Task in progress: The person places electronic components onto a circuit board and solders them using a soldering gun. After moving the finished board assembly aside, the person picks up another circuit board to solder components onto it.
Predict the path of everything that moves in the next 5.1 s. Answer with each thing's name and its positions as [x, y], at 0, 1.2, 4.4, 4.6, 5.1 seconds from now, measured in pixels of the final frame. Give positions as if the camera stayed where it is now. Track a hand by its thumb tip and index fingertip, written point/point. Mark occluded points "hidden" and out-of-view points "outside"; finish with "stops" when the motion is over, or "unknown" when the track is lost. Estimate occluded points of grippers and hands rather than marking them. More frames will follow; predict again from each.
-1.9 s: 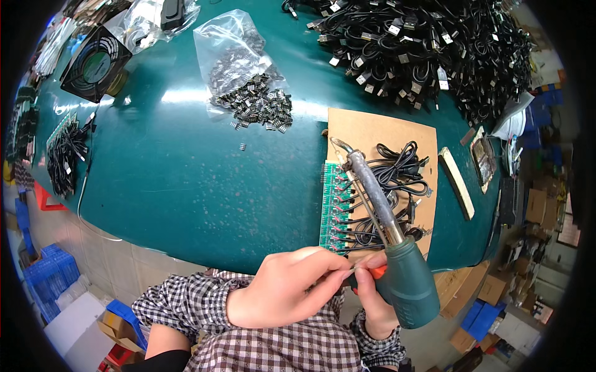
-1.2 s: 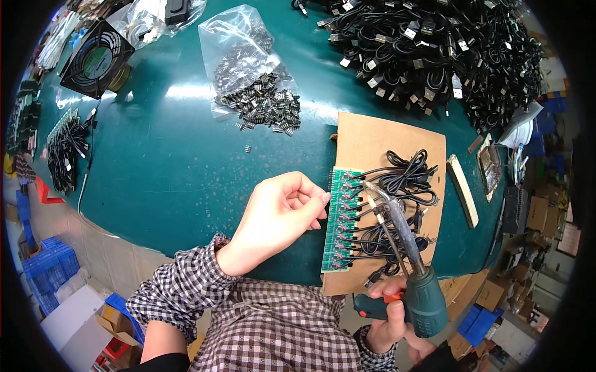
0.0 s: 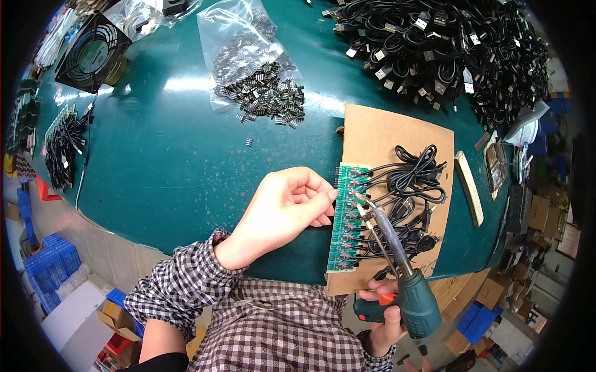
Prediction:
green soldering gun: [410, 282] [400, 281] [398, 283] [397, 284] [403, 286]
right hand: [396, 306]/[392, 281] [381, 302]/[381, 285] [380, 305]/[370, 300] [379, 306]/[369, 302] [387, 309]/[374, 305]

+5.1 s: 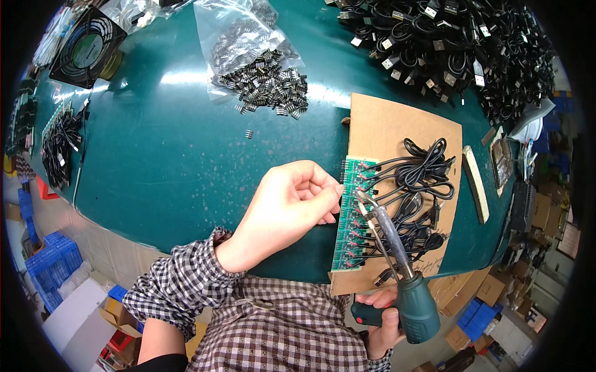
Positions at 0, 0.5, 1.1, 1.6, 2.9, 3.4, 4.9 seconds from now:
green soldering gun: [410, 285] [488, 293] [509, 264] [484, 281] [438, 276] [444, 291] [415, 293]
small black pin connector: [249, 134] [249, 134] [249, 134] hidden [375, 283] [342, 204] [343, 200]
left hand: [341, 188]/[336, 193] [315, 184]/[321, 185] [233, 165]/[230, 151] [243, 138]/[238, 133] [360, 291]/[364, 283] [340, 209]/[335, 208] [338, 204]/[335, 204]
right hand: [394, 309]/[380, 304] [480, 301]/[474, 282] [502, 272]/[497, 259] [468, 305]/[468, 278] [379, 289]/[402, 279] [406, 307]/[425, 284] [395, 316]/[391, 293]

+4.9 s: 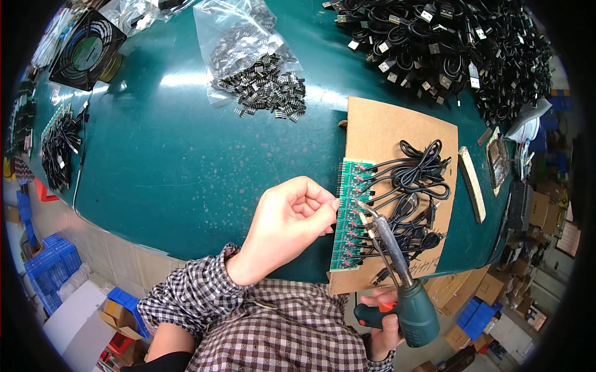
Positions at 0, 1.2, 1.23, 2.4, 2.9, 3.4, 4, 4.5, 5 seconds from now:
green soldering gun: [412, 292] [399, 285] [399, 285] [402, 286] [400, 286] stops
right hand: [392, 315]/[388, 292] [382, 310]/[375, 300] [382, 310]/[374, 300] [384, 310]/[374, 304] [382, 311]/[372, 307] [383, 315]/[374, 306] [383, 314]/[376, 300] [382, 313]/[373, 304] [380, 316]/[371, 308]

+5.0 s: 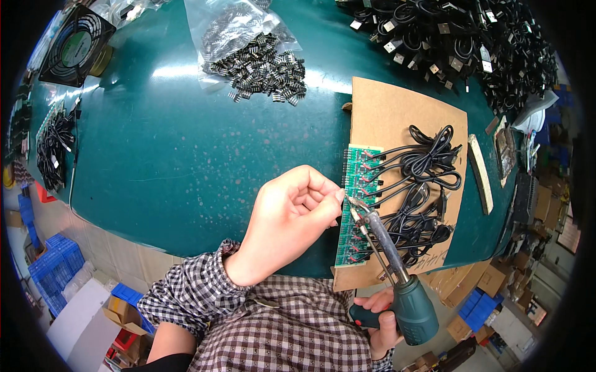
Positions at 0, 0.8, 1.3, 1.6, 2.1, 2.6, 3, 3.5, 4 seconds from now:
green soldering gun: [407, 286] [437, 287] [449, 272] [450, 269] [448, 271] [445, 273] [436, 277] [437, 274] [440, 284]
small black pin connector: hidden hidden hidden hidden hidden [353, 270] [376, 290] [378, 284] [344, 205]
left hand: [338, 195]/[333, 196] [329, 192]/[330, 192] [249, 120]/[243, 107] [273, 105]/[263, 95] [256, 108]/[249, 99] [334, 269]/[352, 241] [363, 293]/[367, 268] [361, 292]/[363, 282] [338, 207]/[335, 208]
right hand: [388, 313]/[377, 304] [424, 317]/[412, 288] [439, 302]/[426, 270] [438, 300]/[427, 270] [439, 301]/[426, 271] [407, 307]/[416, 265] [377, 290]/[399, 278] [376, 287]/[400, 279] [398, 303]/[408, 287]

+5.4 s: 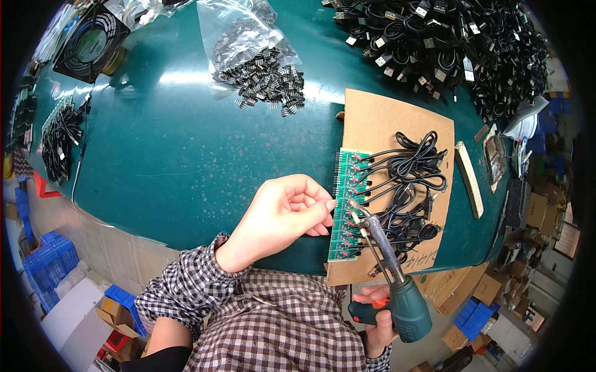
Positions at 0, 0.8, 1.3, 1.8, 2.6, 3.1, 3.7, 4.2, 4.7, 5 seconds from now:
right hand: [385, 311]/[380, 289] [380, 311]/[374, 295] [377, 309]/[371, 298] [378, 309]/[371, 298] [375, 308]/[367, 303] [373, 312]/[365, 305] [376, 307]/[370, 294] [372, 313]/[366, 302] [380, 314]/[370, 304] [391, 310]/[380, 295]

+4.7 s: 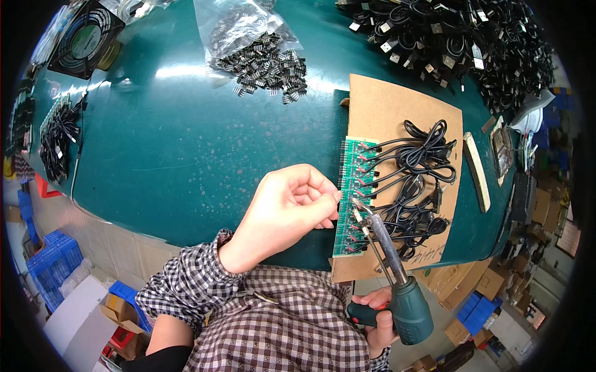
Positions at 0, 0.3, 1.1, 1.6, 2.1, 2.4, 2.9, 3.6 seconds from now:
green soldering gun: [404, 288] [416, 281] [428, 260] [428, 265] [435, 257] [431, 253] [433, 265] [416, 285]
small black pin connector: hidden hidden hidden [245, 100] [365, 252] [368, 269] [350, 250] [339, 202]
left hand: [339, 194]/[334, 196] [328, 188]/[328, 190] [239, 95]/[230, 90] [237, 100]/[229, 95] [353, 252]/[352, 250] [355, 275]/[359, 268] [337, 252]/[338, 243] [336, 204]/[331, 205]
right hand: [386, 310]/[376, 300] [398, 306]/[386, 290] [415, 289]/[404, 265] [414, 293]/[405, 261] [378, 284]/[402, 253] [368, 274]/[397, 256] [370, 282]/[395, 264] [390, 305]/[392, 287]

